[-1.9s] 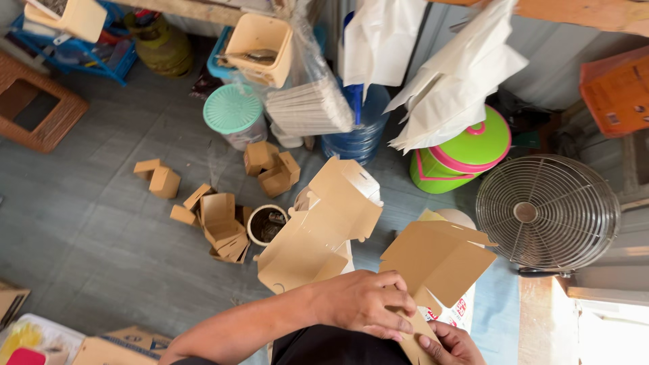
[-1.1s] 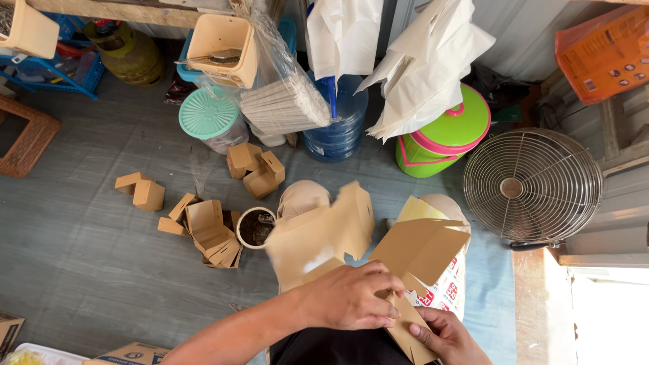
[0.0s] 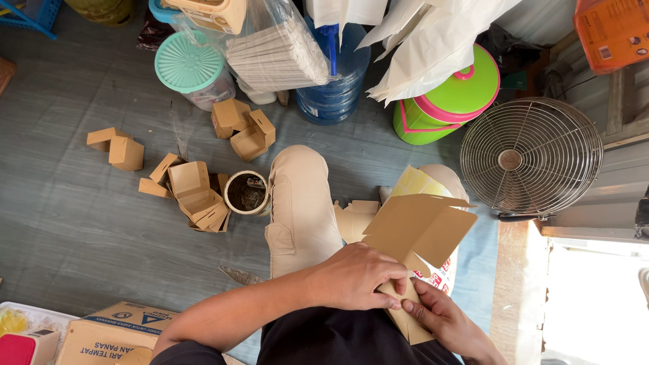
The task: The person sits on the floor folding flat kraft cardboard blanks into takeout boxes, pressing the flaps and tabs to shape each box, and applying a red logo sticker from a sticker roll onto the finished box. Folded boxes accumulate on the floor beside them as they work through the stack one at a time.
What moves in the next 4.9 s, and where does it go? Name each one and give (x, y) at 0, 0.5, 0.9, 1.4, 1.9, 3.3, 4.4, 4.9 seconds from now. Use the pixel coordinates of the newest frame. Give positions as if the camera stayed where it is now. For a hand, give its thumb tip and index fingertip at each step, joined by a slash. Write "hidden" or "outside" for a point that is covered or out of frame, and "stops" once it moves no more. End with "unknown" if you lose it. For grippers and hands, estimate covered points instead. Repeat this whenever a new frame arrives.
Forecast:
kraft cardboard takeout box: (416, 251) (415, 245) (443, 247) (432, 221) (385, 252) (409, 214) (411, 202) (402, 198)
left hand: (396, 310)/(392, 293) (404, 302)/(397, 286) (413, 318)/(429, 241) (354, 254)/(350, 188) (347, 263)/(339, 210) (371, 225)/(366, 204) (367, 215)/(379, 202) (376, 191)/(375, 170)
right hand: (407, 304)/(391, 284) (408, 301)/(399, 288) (434, 269)/(423, 244) (394, 291)/(385, 234) (362, 270)/(360, 273) (377, 231)/(370, 228) (371, 228)/(365, 223) (385, 218)/(383, 208)

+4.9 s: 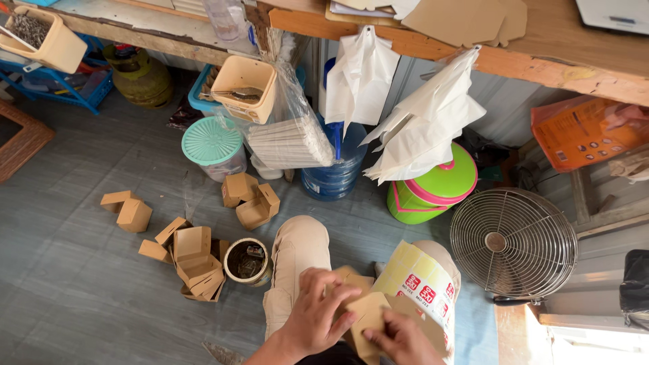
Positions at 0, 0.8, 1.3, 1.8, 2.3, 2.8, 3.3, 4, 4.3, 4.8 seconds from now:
kraft cardboard takeout box: (385, 319) (408, 278) (408, 279) (405, 279) (390, 290) (389, 282) (399, 282) (416, 253) (411, 266) (387, 271)
left hand: (356, 317)/(355, 294) (387, 314)/(369, 310) (387, 319)/(372, 314) (386, 321)/(374, 311) (378, 347)/(361, 266) (402, 328)/(370, 262) (402, 335)/(374, 258) (394, 295)/(374, 252) (371, 275)/(375, 276) (362, 273)/(362, 270)
right hand: (370, 335)/(368, 321) (399, 315)/(416, 280) (395, 312)/(415, 273) (393, 311)/(408, 272) (387, 323)/(383, 301) (398, 315)/(404, 284) (397, 317)/(400, 286) (395, 286)/(390, 272) (373, 295)/(383, 265) (415, 271)/(402, 266)

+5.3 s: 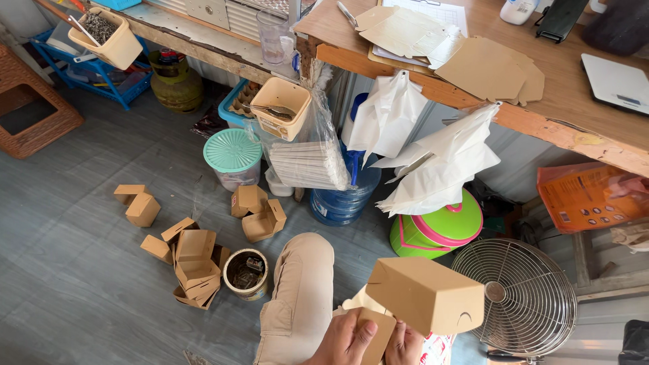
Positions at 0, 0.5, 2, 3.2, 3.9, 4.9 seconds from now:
kraft cardboard takeout box: (418, 302) (400, 286) (393, 308) (381, 313) (357, 301) (340, 333)
left hand: (373, 322)/(375, 306) (330, 307)/(349, 286) (349, 323)/(341, 323) (343, 327)/(338, 323) (329, 337)/(329, 297) (313, 363)/(313, 353)
right hand: (402, 306)/(387, 300) (369, 316)/(364, 317) (371, 324)/(374, 302) (366, 326)/(366, 307) (340, 346)/(346, 311) (328, 346)/(323, 357)

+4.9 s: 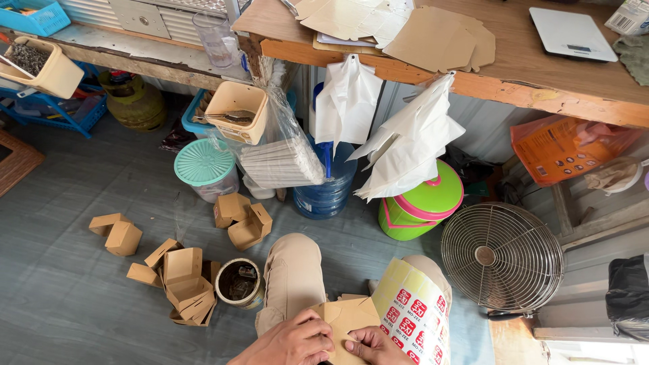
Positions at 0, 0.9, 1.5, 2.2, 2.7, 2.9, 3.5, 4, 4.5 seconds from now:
kraft cardboard takeout box: (348, 324) (350, 327) (350, 329) (362, 324) (361, 319) (369, 312) (357, 332) (353, 339) (354, 340)
left hand: (325, 360)/(324, 350) (340, 358)/(343, 303) (337, 353)/(339, 311) outside/(337, 286) (336, 342)/(330, 280) (323, 327)/(318, 275) (331, 343)/(333, 316) (324, 351)/(318, 325) (330, 357)/(317, 327)
right hand: (338, 339)/(335, 351) (341, 348)/(329, 353) (336, 352)/(321, 343) (380, 318)/(362, 289) (369, 303)/(374, 292) (353, 315)/(385, 281) (339, 346)/(340, 350) (338, 352)/(338, 354) (334, 352)/(329, 347)

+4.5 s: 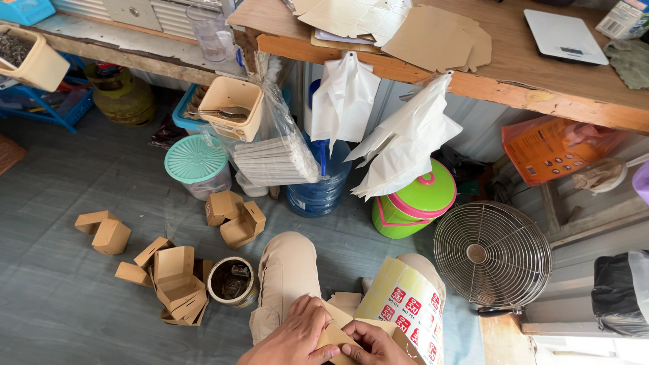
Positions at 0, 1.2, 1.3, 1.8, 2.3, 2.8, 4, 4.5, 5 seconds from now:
kraft cardboard takeout box: (360, 335) (362, 299) (365, 284) (356, 285) (355, 288) (355, 288) (283, 280) (300, 276) (313, 298)
left hand: (337, 351)/(323, 322) (355, 342)/(350, 314) (361, 353)/(361, 332) (341, 315)/(323, 315) (334, 313)/(322, 315) (338, 322)/(327, 315) (257, 299)/(269, 264) (263, 279)/(292, 267) (268, 306)/(313, 303)
right hand: (340, 346)/(335, 342) (381, 296)/(375, 278) (391, 293)/(388, 274) (363, 312)/(368, 283) (359, 311)/(366, 280) (359, 312)/(358, 287) (400, 307)/(394, 293) unknown

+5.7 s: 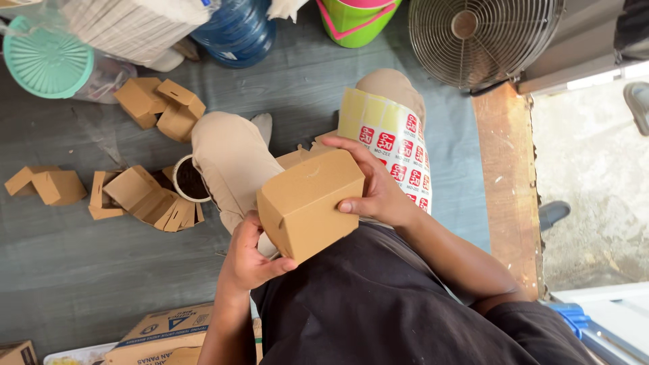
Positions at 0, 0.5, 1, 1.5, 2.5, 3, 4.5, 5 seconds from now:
kraft cardboard takeout box: (309, 203) (242, 196) (247, 195) (252, 195) (268, 195) (292, 169) (287, 172) (292, 187)
sheet of red logo stickers: (390, 147) (383, 160) (387, 161) (388, 151) (390, 167) stops
red logo sticker: (412, 125) (412, 125) (409, 122) (418, 113) (428, 130) (388, 161) (316, 174) (320, 188)
left hand: (289, 261)/(276, 216) (239, 248)/(206, 196) (243, 251)/(207, 197) (248, 248)/(214, 197) (264, 242)/(237, 195) (296, 220)/(266, 179) (319, 226)/(294, 191) (327, 244)/(312, 207)
right hand: (342, 210)/(332, 147) (413, 130)/(423, 120) (410, 125)/(422, 114) (418, 116)/(427, 107) (428, 132)/(433, 128) (396, 160)/(394, 157) (322, 173)/(333, 183) (321, 188)/(336, 173)

